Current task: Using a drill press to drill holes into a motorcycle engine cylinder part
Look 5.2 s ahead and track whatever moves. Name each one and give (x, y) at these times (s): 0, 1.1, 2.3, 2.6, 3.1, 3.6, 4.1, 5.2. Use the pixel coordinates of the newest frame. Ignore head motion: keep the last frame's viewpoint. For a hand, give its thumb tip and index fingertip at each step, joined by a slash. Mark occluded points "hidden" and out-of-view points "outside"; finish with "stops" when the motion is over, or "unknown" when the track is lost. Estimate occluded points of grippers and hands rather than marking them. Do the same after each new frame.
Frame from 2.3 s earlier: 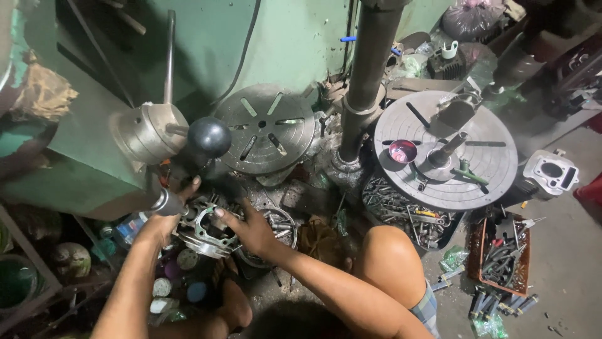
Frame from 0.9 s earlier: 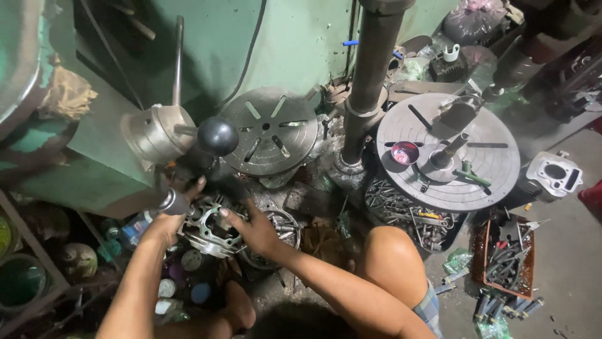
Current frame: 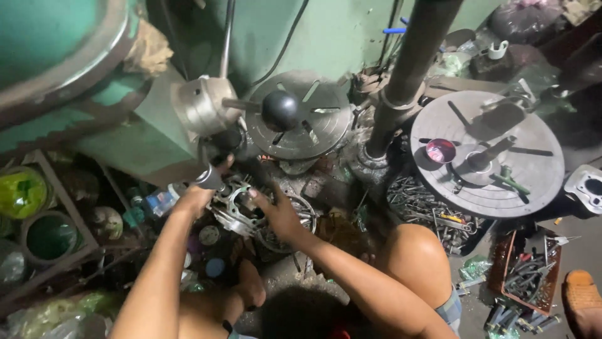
left hand: (234, 166)/(224, 162) (230, 159)/(216, 168) (236, 163)/(217, 164) (236, 160)/(227, 162) (236, 173)/(233, 166) (234, 184)/(231, 161) (240, 156)/(244, 167) (239, 158)/(227, 161)

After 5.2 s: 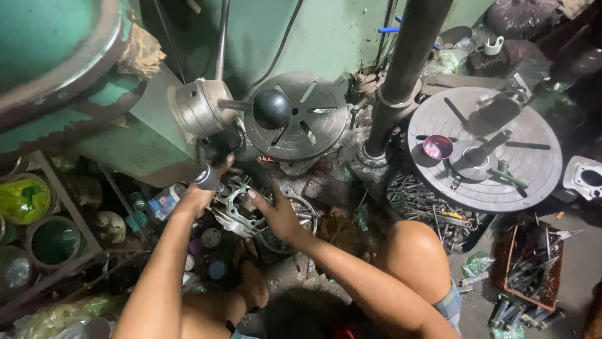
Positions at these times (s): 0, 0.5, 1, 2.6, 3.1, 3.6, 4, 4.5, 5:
left hand: (237, 158)/(226, 162) (235, 155)/(242, 166) (251, 160)/(238, 159) (221, 173)/(219, 155) (231, 158)/(216, 145) (234, 165)/(210, 150) (235, 166)/(216, 154) (233, 174)/(224, 161) (230, 167)/(209, 154)
right hand: (248, 190)/(261, 182) (250, 191)/(262, 183) (252, 189)/(267, 182) (271, 196)/(279, 184) (268, 197)/(279, 184) (261, 197)/(261, 201) (249, 193)/(261, 187) (255, 193)/(268, 187) (256, 194)/(267, 189)

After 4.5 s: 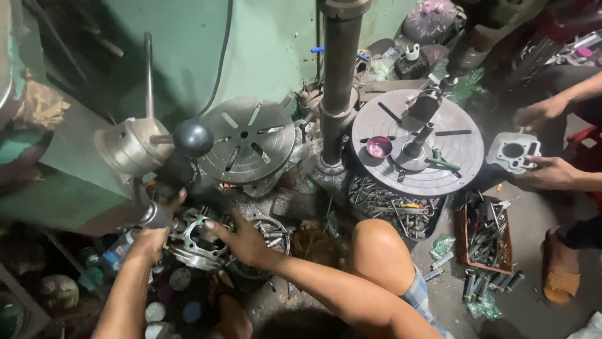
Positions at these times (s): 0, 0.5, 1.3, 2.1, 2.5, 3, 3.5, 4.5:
left hand: (189, 208)/(177, 197) (185, 202)/(161, 193) (187, 202)/(168, 195) (180, 192)/(148, 184) (186, 190)/(165, 183) (184, 192)/(164, 186) (185, 191)/(171, 181) (181, 191)/(198, 198)

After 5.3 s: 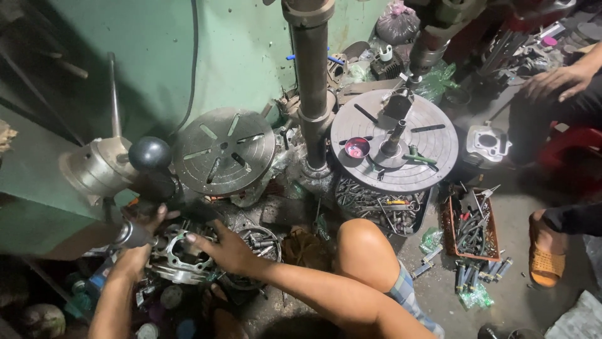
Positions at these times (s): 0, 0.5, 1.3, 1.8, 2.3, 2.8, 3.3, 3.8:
silver finned engine cylinder head: (184, 254) (183, 253) (183, 254) (165, 265) (177, 267) (169, 281) stops
large steel combination wrench: hidden hidden hidden hidden hidden hidden (294, 278) outside
left hand: (159, 205)/(178, 209) (159, 205)/(159, 205) (165, 213)/(154, 211) (167, 233)/(168, 222) outside (86, 282)/(121, 272) (114, 293)/(153, 272) (115, 292)/(152, 265)
right hand: (189, 235)/(201, 223) (190, 235)/(201, 218) (185, 234)/(211, 223) (164, 236)/(191, 218) (182, 243)/(208, 223) (178, 249)/(205, 227) (310, 231)/(303, 230) outside/(205, 337)

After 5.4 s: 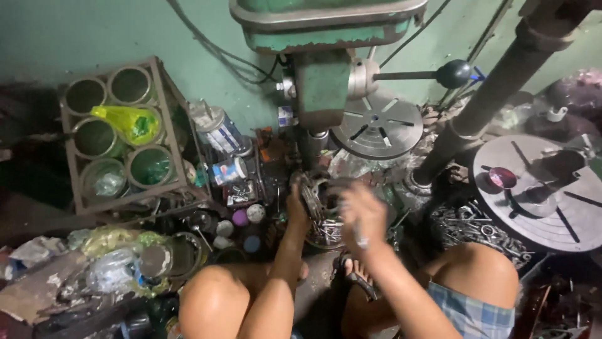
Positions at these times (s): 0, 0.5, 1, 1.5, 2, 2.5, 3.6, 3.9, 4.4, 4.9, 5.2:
silver finned engine cylinder head: (318, 196) (339, 227) (351, 199) (328, 188) (327, 186) (327, 184) (330, 182) (329, 183) (324, 181) (336, 183) (337, 183)
large steel combination wrench: (352, 215) (391, 258) hidden hidden hidden hidden (399, 190) (391, 167) (362, 144) (300, 195) (302, 195)
left hand: (303, 179)/(310, 184) (340, 184)/(328, 197) (333, 188)/(334, 193) (308, 168)/(308, 179) (304, 170)/(306, 181) (309, 163)/(312, 172) (312, 165)/(320, 171) (313, 163)/(321, 168) (305, 167)/(311, 172) (316, 189)/(312, 193) (321, 188)/(317, 191)
right hand: (358, 195)/(358, 191) (358, 209)/(364, 214) (353, 202)/(345, 213) (337, 197)/(331, 211) (335, 199)/(337, 210) (339, 205)/(338, 217) (431, 161)/(409, 170) (416, 143)/(396, 151) (377, 131)/(371, 138) (280, 200)/(294, 201) (282, 204)/(293, 204)

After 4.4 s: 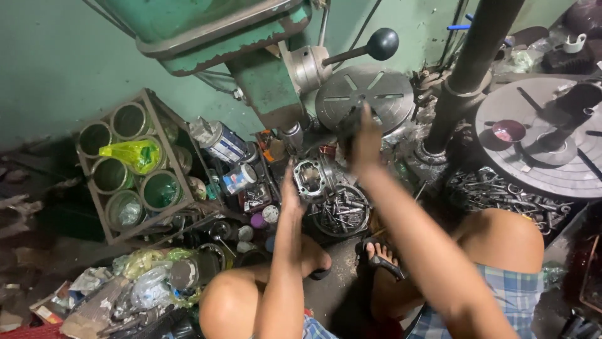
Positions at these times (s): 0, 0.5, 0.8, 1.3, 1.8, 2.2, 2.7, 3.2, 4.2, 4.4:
large steel combination wrench: (337, 134) (283, 197) (281, 197) (295, 198) (333, 168) (349, 133) (345, 174) (334, 139) (318, 124) (370, 97)
left hand: (290, 167)/(300, 171) (297, 188)/(295, 192) (298, 187)/(296, 189) (297, 187)/(295, 183) (291, 161)/(304, 165) (287, 163)/(297, 172) (284, 165)/(298, 173) (287, 152)/(302, 160) (291, 147)/(303, 158) (288, 159)/(302, 168)
right hand: (346, 117)/(348, 125) (264, 206)/(278, 203) (262, 209)/(274, 207) (279, 217)/(284, 199) (338, 160)/(326, 159) (377, 110)/(368, 118) (343, 156)/(338, 166) (340, 117)/(346, 125) (325, 102)/(328, 102) (355, 97)/(363, 111)

